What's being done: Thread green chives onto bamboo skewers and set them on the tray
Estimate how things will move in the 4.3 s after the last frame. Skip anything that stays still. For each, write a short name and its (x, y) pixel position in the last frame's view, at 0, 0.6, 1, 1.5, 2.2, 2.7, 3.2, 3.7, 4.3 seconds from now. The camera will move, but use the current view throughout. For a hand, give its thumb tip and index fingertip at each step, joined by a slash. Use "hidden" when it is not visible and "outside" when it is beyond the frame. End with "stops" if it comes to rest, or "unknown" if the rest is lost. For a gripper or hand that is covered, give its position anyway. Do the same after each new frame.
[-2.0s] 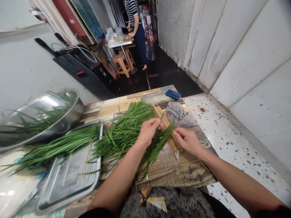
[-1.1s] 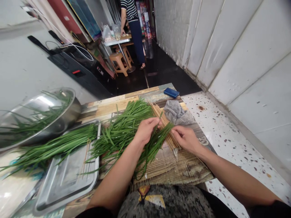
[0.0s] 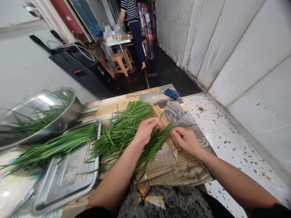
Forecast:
green chive leaf: (159, 121) (158, 120) (159, 121) (160, 121) (164, 123) (160, 119) (160, 119) hidden hidden
left hand: (160, 119)/(161, 122) (160, 120)/(160, 122) (160, 120)/(161, 124) (161, 121)/(163, 119) (165, 123)/(167, 122) (161, 120)/(161, 117) (160, 119)/(162, 115) (149, 117)/(153, 115) (144, 111)/(144, 109)

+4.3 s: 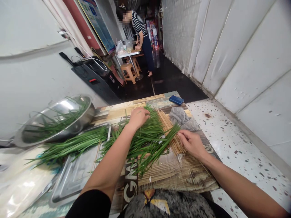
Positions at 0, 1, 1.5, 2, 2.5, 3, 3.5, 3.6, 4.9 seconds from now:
green chive leaf: (148, 115) (159, 119) (163, 121) (165, 121) (166, 122) hidden hidden hidden hidden
green chive leaf: hidden hidden hidden hidden hidden (152, 117) (156, 119) (157, 119) (167, 127)
left hand: (150, 116)/(150, 114) (160, 118)/(161, 118) (165, 120)/(166, 119) (166, 121)/(167, 120) (167, 121)/(169, 122) (152, 118)/(153, 118) (157, 118)/(157, 118) (159, 118)/(160, 119) (166, 126)/(169, 124)

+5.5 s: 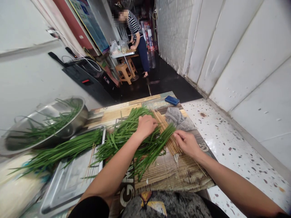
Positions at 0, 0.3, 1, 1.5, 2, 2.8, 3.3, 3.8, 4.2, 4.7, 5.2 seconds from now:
green chive leaf: (156, 124) (160, 123) (161, 122) (162, 122) (165, 127) (161, 125) (160, 124) (160, 124) (160, 124) (163, 130) hidden
left hand: (157, 124)/(157, 125) (161, 122)/(162, 122) (162, 122)/(163, 122) (163, 123)/(164, 121) (165, 130)/(170, 129) (163, 123)/(163, 124) (162, 124)/(162, 121) (161, 124)/(163, 121) (161, 124)/(163, 121) (161, 131)/(167, 128) (147, 123)/(147, 124)

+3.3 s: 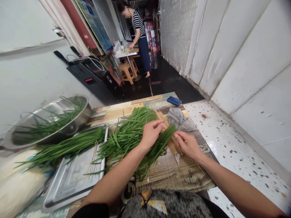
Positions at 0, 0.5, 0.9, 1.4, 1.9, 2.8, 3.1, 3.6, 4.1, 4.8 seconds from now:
green chive leaf: (162, 124) (162, 124) (162, 124) (165, 129) hidden hidden hidden hidden hidden hidden
green chive leaf: hidden hidden hidden hidden (148, 120) (162, 123) (163, 122) (163, 122) (165, 126) hidden
left hand: (164, 124)/(164, 121) (163, 124)/(165, 121) (163, 124)/(165, 120) (163, 131)/(169, 128) (149, 122)/(149, 123) (163, 123)/(164, 124) (165, 123)/(165, 123) (164, 122)/(165, 122) (166, 125)/(168, 127) (164, 128)/(165, 132)

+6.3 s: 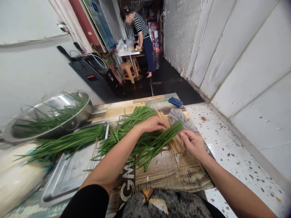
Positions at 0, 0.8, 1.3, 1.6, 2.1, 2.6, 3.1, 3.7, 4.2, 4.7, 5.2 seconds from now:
green chive leaf: (164, 127) (167, 119) (167, 119) (167, 119) (168, 120) (167, 125) hidden hidden hidden hidden hidden
green chive leaf: hidden hidden hidden hidden hidden hidden (149, 112) (165, 119) (167, 119) (168, 122) hidden
left hand: (165, 129)/(168, 130) (170, 118)/(170, 119) (170, 118)/(170, 117) (170, 118)/(170, 116) (170, 119)/(171, 116) (165, 125)/(168, 123) (150, 115)/(150, 117) (166, 120)/(169, 121) (168, 120)/(171, 118) (170, 123)/(173, 122) (144, 114)/(144, 115)

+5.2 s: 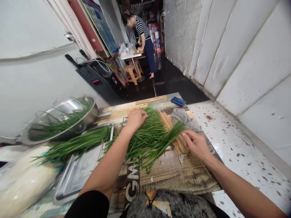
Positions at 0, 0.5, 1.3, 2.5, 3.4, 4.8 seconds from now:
green chive leaf: hidden (149, 115) (165, 118) (170, 119) hidden hidden
green chive leaf: hidden hidden hidden hidden (159, 117) (171, 120)
left hand: (147, 115)/(147, 116) (150, 115)/(150, 116) (167, 119)/(166, 119) (171, 119)/(172, 120) (161, 120)/(164, 119) (172, 120)/(175, 118)

